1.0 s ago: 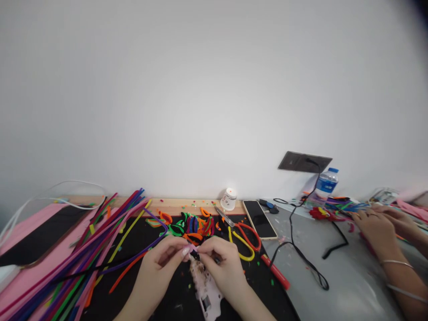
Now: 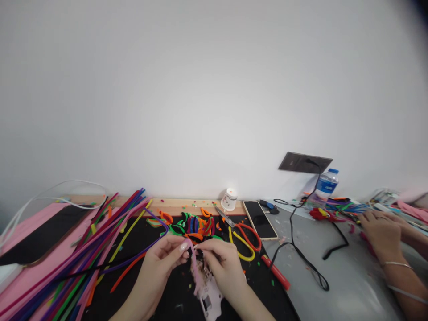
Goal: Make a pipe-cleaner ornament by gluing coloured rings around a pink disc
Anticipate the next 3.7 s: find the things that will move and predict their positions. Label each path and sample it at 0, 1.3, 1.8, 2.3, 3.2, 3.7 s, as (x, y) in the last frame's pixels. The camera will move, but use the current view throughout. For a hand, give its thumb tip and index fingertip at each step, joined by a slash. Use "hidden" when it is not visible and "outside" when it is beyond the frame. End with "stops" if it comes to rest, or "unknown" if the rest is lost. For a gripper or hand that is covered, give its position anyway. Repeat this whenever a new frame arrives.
right hand: (203, 249)/(193, 252) (199, 254)/(190, 255) (199, 253)/(190, 255) (202, 256)/(197, 248) (200, 247)/(198, 247) (203, 246)/(204, 244)

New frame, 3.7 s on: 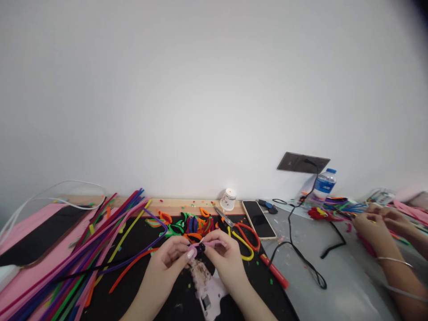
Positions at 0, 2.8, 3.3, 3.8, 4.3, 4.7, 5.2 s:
pink pipe-cleaner coil: (193, 250) (188, 247) (188, 247) (186, 243) (180, 236) (184, 239) (186, 244)
pale pink hot glue gun: (207, 290) (207, 290) (207, 290) (207, 290) (210, 285) (230, 245) (233, 240)
left hand: (195, 249)/(190, 247) (191, 246)/(188, 248) (191, 246)/(188, 249) (189, 244)/(185, 245) (182, 237)/(178, 235) (187, 239)/(183, 237) (190, 244)/(185, 241)

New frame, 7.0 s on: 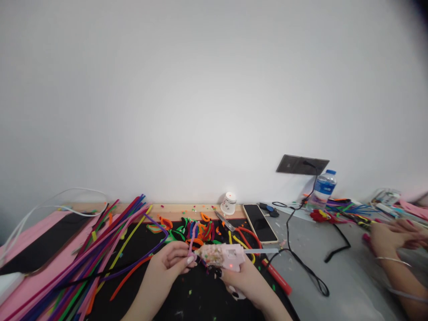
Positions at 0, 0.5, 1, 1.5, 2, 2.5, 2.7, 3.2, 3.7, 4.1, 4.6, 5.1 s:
left hand: (194, 258)/(188, 250) (193, 258)/(189, 252) (194, 259)/(190, 252) (193, 256)/(189, 252) (192, 252)/(187, 249) (191, 251)/(187, 249) (191, 250)/(187, 247) (190, 249)/(187, 246) (191, 249)/(187, 246) (190, 249)/(187, 246) (190, 250)/(187, 246) (191, 249)/(185, 242)

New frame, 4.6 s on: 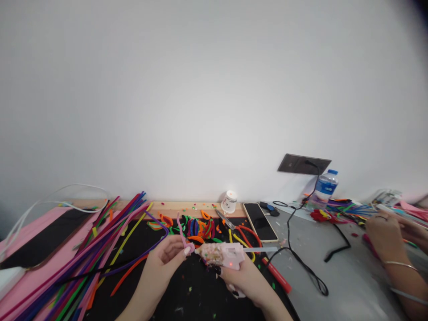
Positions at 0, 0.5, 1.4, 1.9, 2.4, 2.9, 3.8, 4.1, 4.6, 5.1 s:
pink pipe-cleaner coil: (189, 247) (189, 247) (189, 249) (179, 239) (188, 248) (198, 259) (189, 248) (187, 245) (188, 246) (190, 248)
pale pink hot glue gun: (223, 255) (225, 254) (226, 253) (212, 271) (198, 289) stops
left hand: (190, 247)/(186, 244) (191, 247)/(185, 239) (192, 249)/(186, 242) (179, 241)/(173, 234) (185, 253)/(184, 244) (193, 263)/(196, 255) (188, 248)/(184, 241) (186, 245)/(182, 236) (186, 246)/(184, 237) (189, 247)/(186, 238)
right hand: (216, 272)/(212, 256) (216, 271)/(212, 254) (217, 270)/(212, 253) (214, 290)/(211, 280) (210, 300)/(205, 274) (203, 244)/(201, 252) (213, 249)/(207, 256) (206, 253)/(198, 257) (203, 259)/(194, 262) (204, 258)/(196, 264)

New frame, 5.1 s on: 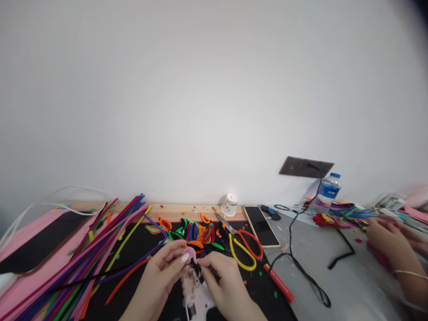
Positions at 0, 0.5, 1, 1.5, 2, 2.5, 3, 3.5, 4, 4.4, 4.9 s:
pink pipe-cleaner coil: (190, 254) (191, 255) (191, 256) (191, 256) (190, 258) (190, 259) (190, 260) (191, 260) (191, 261) stops
left hand: (188, 253)/(186, 244) (192, 256)/(187, 245) (193, 256)/(187, 245) (193, 257)/(189, 244) (191, 257)/(189, 245) (192, 261)/(193, 257) (193, 260)/(192, 260) (193, 261)/(191, 261) (192, 260)/(191, 259) (194, 262)/(196, 266) (194, 263)/(195, 266)

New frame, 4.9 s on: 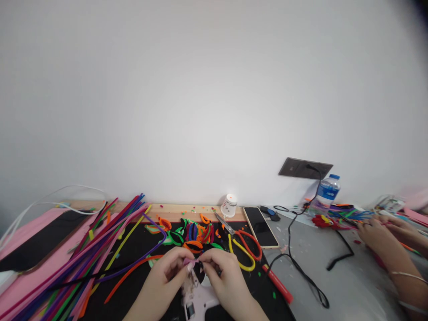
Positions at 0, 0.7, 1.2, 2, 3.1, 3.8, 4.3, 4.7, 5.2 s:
pink pipe-cleaner coil: (191, 263) (191, 264) (191, 263) (192, 261) (193, 264) (180, 246) (172, 238) (180, 248) (182, 251)
pale pink hot glue gun: (197, 296) (197, 296) (197, 296) (197, 296) (197, 296) (196, 296) (197, 290) (207, 274) (219, 254)
left hand: (193, 262)/(194, 265) (193, 263)/(194, 266) (193, 262)/(195, 264) (194, 260)/(191, 260) (197, 263)/(194, 264) (181, 247)/(179, 243) (173, 238)/(169, 234) (182, 247)/(178, 242) (184, 250)/(180, 246)
right hand: (207, 263)/(197, 268) (206, 262)/(197, 267) (205, 262)/(197, 267) (207, 258)/(199, 260) (207, 250)/(214, 259) (215, 307)/(209, 278) (219, 300)/(203, 279) unknown

